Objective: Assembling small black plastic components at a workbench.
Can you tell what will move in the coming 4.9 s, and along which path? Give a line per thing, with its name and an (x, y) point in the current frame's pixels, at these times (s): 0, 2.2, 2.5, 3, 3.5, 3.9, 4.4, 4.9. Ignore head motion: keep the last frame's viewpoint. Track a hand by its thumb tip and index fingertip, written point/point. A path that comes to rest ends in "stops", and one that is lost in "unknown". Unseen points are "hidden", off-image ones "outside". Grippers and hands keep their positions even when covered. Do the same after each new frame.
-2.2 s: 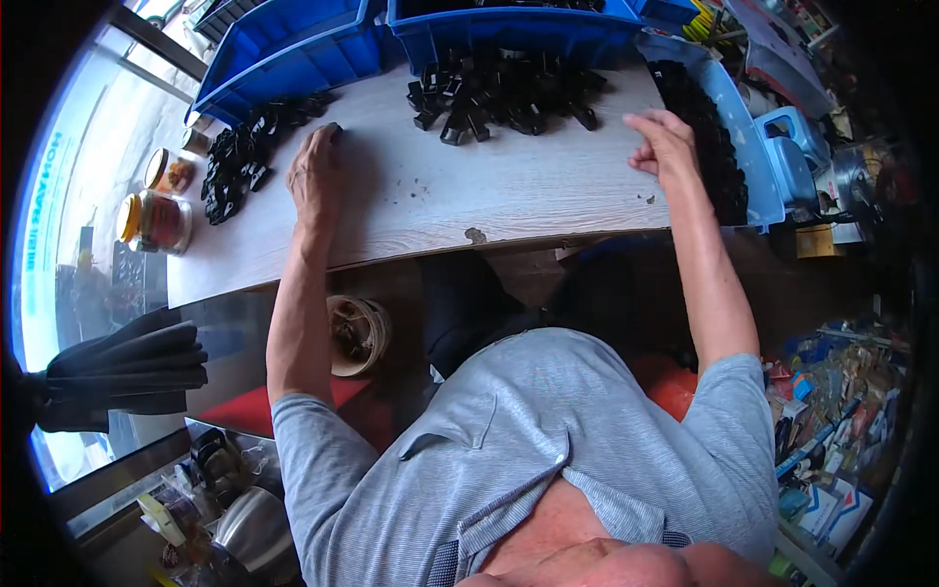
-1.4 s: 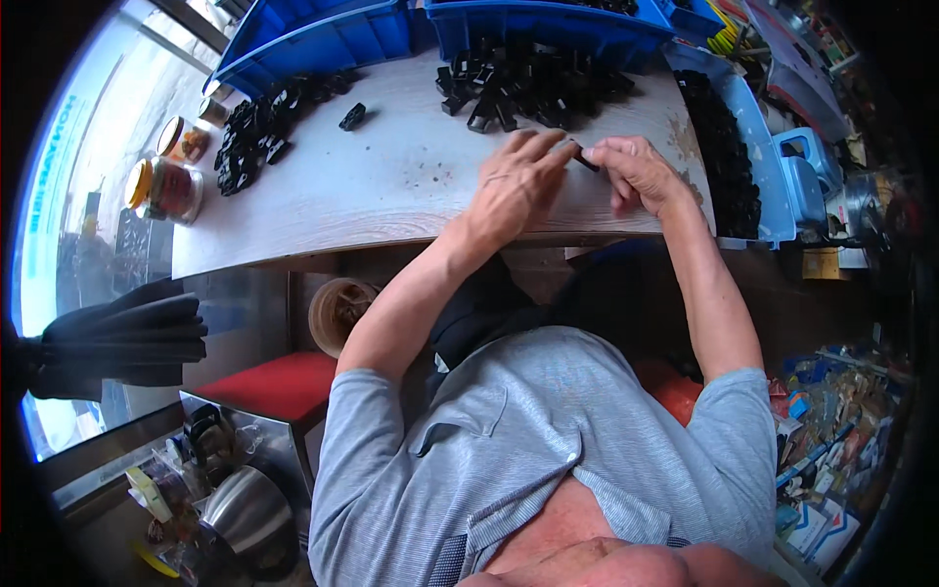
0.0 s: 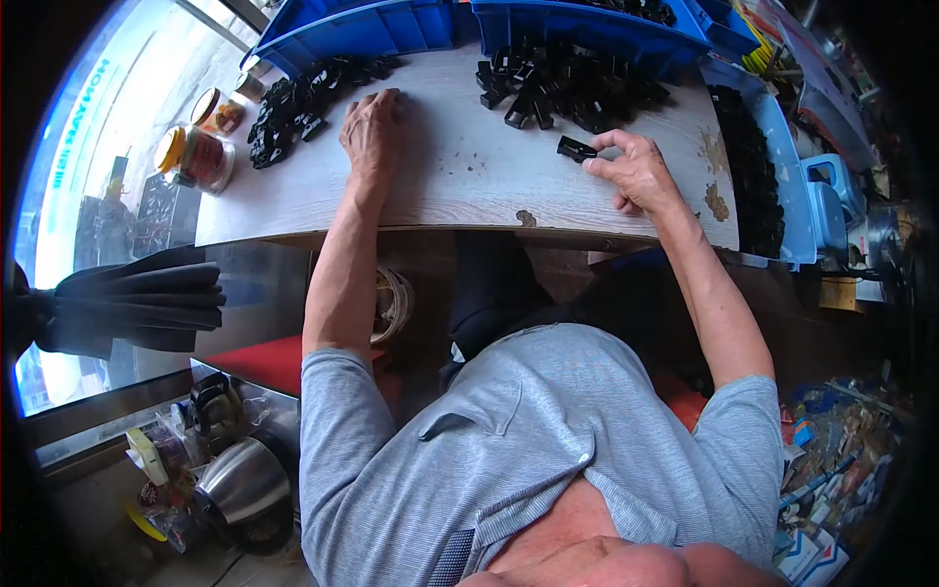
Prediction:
black rectangular plastic housing: (575, 148) (653, 135) hidden hidden hidden hidden hidden hidden
black plastic insert: hidden hidden (352, 119) (397, 122) (413, 131) (449, 131) (569, 142) (577, 155)
black rectangular plastic housing: hidden hidden hidden (616, 111) (618, 128) (604, 152) (578, 166) (579, 163)
left hand: (397, 103)/(395, 89) (332, 127)/(326, 114) (345, 127)/(343, 112) (388, 122)/(398, 107) (395, 145)/(406, 124) (441, 145)/(446, 122) (563, 154)/(562, 131) (562, 171)/(570, 151)
right hand: (589, 162)/(594, 150) (655, 148)/(659, 143) (712, 134)/(719, 130) (603, 125)/(608, 95) (609, 123)/(625, 126) (609, 140)/(629, 159) (588, 167)/(591, 173) (587, 173)/(572, 143)

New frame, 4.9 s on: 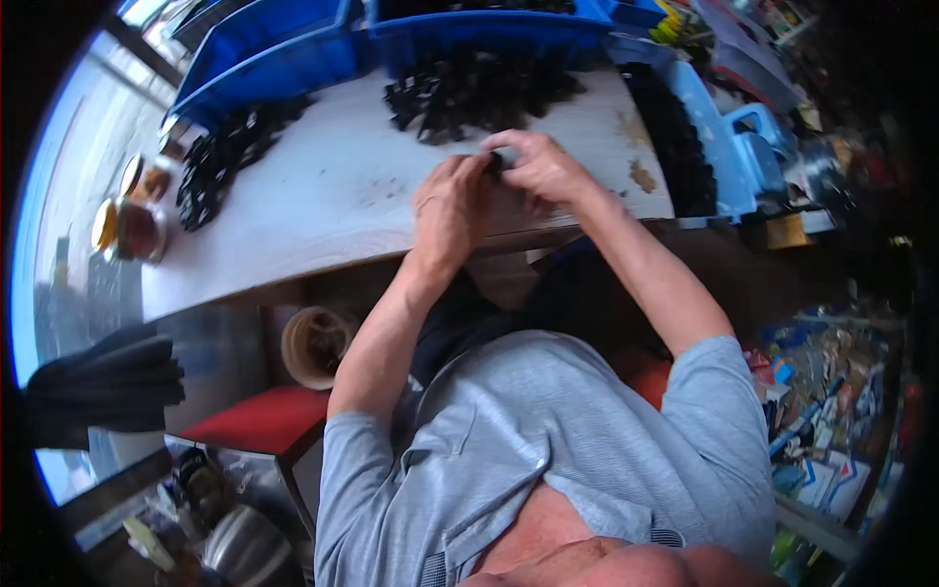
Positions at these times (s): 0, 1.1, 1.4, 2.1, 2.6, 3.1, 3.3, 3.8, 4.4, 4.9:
black rectangular plastic housing: (497, 167) (522, 162) (498, 162) (517, 148) hidden hidden hidden hidden hidden hidden
black plastic insert: hidden hidden hidden (316, 165) (353, 157) (394, 151) (390, 145) (389, 150) (389, 150) (414, 152)
black rectangular plastic housing: hidden hidden hidden hidden hidden (525, 122) (521, 122) (531, 126) (527, 139) (505, 152)
left hand: (482, 180)/(486, 157) (490, 191)/(506, 158) (260, 184)/(229, 167) (316, 177)/(310, 152) (373, 170)/(369, 155) (389, 162)/(380, 157) (388, 151)/(376, 154) (522, 170)/(514, 134) (519, 152)/(513, 144) (412, 150)/(409, 141)
right hand: (507, 176)/(488, 149) (508, 176)/(503, 161) (497, 175)/(501, 158) (522, 158)/(527, 147) (619, 107)/(625, 106) (522, 141)/(511, 106) (514, 143)/(507, 110) (523, 136)/(520, 121) (529, 141)/(524, 132) (514, 154)/(516, 148)

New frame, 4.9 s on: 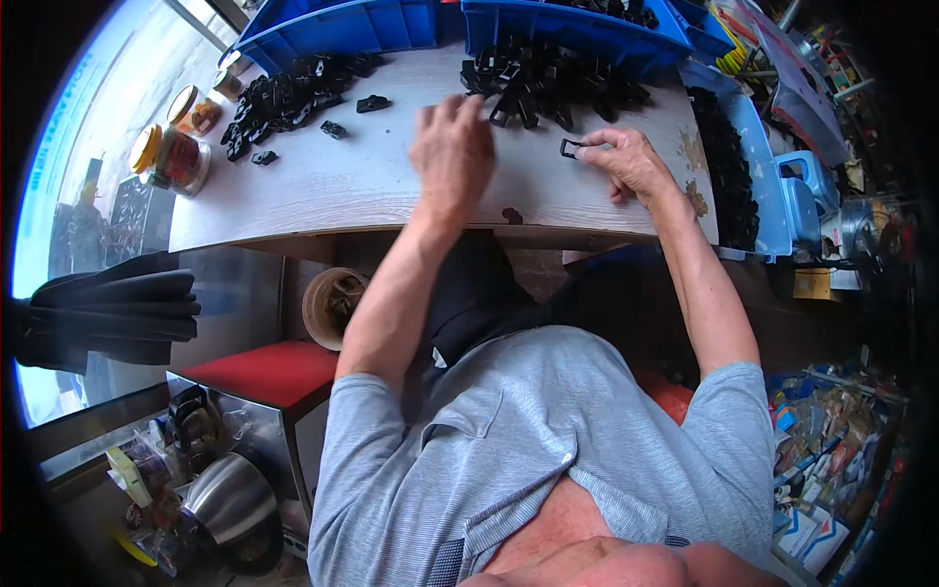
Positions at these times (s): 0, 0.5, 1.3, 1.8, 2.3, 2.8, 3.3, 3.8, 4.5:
black plastic insert: (484, 129) (510, 138) (573, 156) hidden hidden hidden hidden hidden hidden
black rectangular plastic housing: (572, 148) (571, 147) (579, 159) (584, 154) (589, 159) (592, 140) hidden hidden hidden
black plastic insert: (335, 129) (335, 129) (335, 129) (335, 129) (335, 129) (369, 129) (404, 131) (466, 139) (580, 144)
black rectangular plastic housing: hidden hidden hidden hidden hidden hidden hidden (562, 111) (586, 150)
left hand: (483, 126)/(481, 117) (499, 149)/(503, 126) (557, 163)/(572, 145) (560, 158)/(584, 140) (556, 173)/(584, 147) (350, 134)/(362, 100) (386, 149)/(400, 120) (452, 156)/(460, 129) (559, 153)/(576, 133)
right hand: (581, 151)/(583, 147) (576, 158)/(580, 142) (586, 170)/(577, 148) (592, 168)/(577, 144) (586, 168)/(579, 150) (597, 149)/(604, 144) (633, 118)/(636, 120) (562, 121)/(567, 124) (584, 161)/(577, 144)

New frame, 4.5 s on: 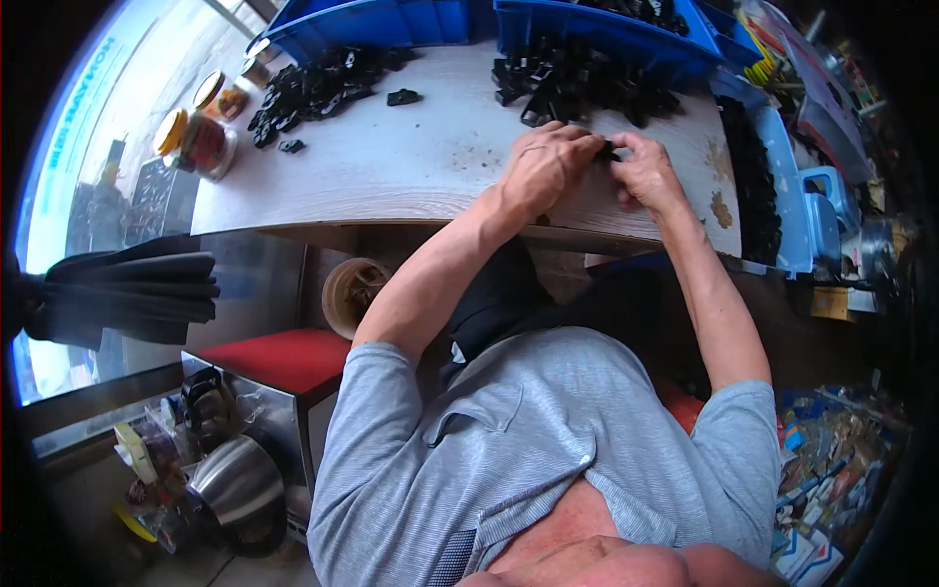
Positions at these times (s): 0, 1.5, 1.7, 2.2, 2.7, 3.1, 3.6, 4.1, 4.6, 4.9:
black plastic insert: (403, 97) (403, 97) (403, 97) (403, 97) (429, 105) (447, 112) (458, 111) (458, 103) (467, 107) (583, 154)
black rectangular plastic housing: hidden hidden hidden hidden hidden hidden (626, 112) (628, 129) (592, 156) (577, 168)
left hand: (582, 157)/(600, 137) (588, 162)/(609, 148) (586, 160)/(608, 147) (574, 177)/(602, 154) (423, 106)/(424, 77) (433, 128)/(440, 102) (449, 123)/(450, 105) (452, 114)/(444, 110) (462, 121)/(463, 101) (561, 159)/(582, 144)
right hand: (607, 166)/(600, 147) (597, 175)/(594, 156) (597, 175)/(595, 156) (597, 173)/(592, 153) (613, 157)/(619, 149) (677, 128)/(685, 130) (618, 117)/(631, 111) (626, 139)/(633, 139) (598, 174)/(601, 166) (585, 180)/(583, 166)

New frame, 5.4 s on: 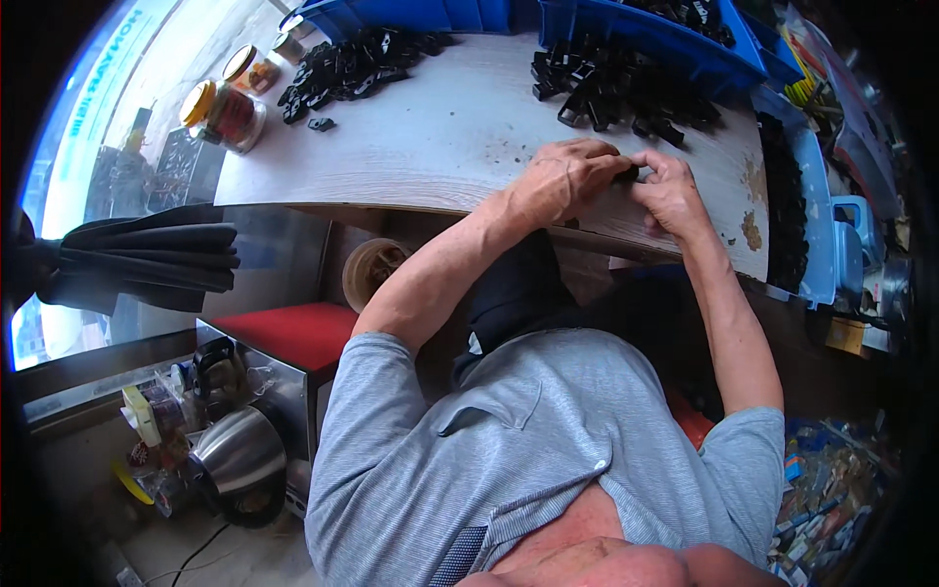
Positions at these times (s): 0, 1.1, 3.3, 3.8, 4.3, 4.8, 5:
black plastic insert: (321, 123) (321, 123) (611, 151) (600, 152) hidden hidden hidden
black rectangular plastic housing: hidden hidden (617, 155) (600, 159) (606, 160) (715, 140) hidden
left hand: (601, 181)/(629, 160) (597, 192)/(626, 163) (595, 155)/(607, 136) (570, 166)/(595, 144) (573, 184)/(602, 154) (408, 85)/(408, 61) (423, 91)/(432, 66)
right hand: (627, 187)/(621, 170) (624, 184)/(622, 168) (614, 162)/(614, 147) (608, 166)/(608, 150) (604, 171)/(604, 152) (713, 154)/(718, 153) (741, 154)/(750, 150)

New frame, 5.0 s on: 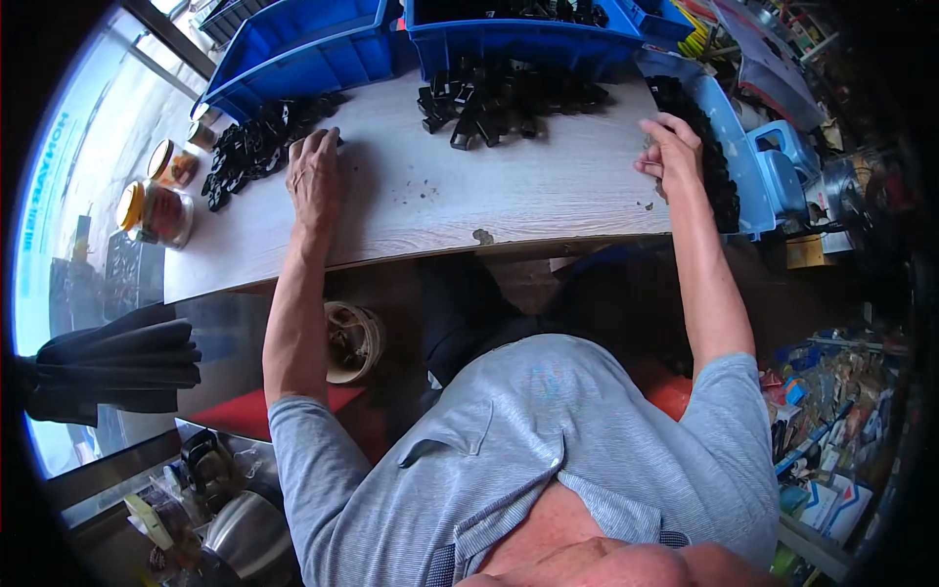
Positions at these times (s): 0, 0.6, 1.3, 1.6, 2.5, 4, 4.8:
black plastic insert: (337, 141) (370, 149) (522, 158) (533, 166) hidden hidden hidden
black rectangular plastic housing: hidden (594, 106) (533, 173) (537, 170) (547, 173) hidden hidden
black plastic insert: hidden hidden hidden hidden hidden (378, 151) (418, 162)
black rectangular plastic housing: hidden hidden hidden hidden hidden (602, 96) (579, 117)
left hand: (326, 154)/(329, 128) (358, 176)/(370, 135) (502, 175)/(513, 152) (507, 189)/(536, 157) (522, 197)/(542, 160) (378, 167)/(371, 144) (410, 177)/(408, 162)
right hand: (638, 122)/(648, 115) (578, 114)/(589, 104) (542, 183)/(540, 163) (542, 184)/(526, 163) (543, 184)/(537, 171) (600, 107)/(605, 110) (579, 128)/(587, 129)

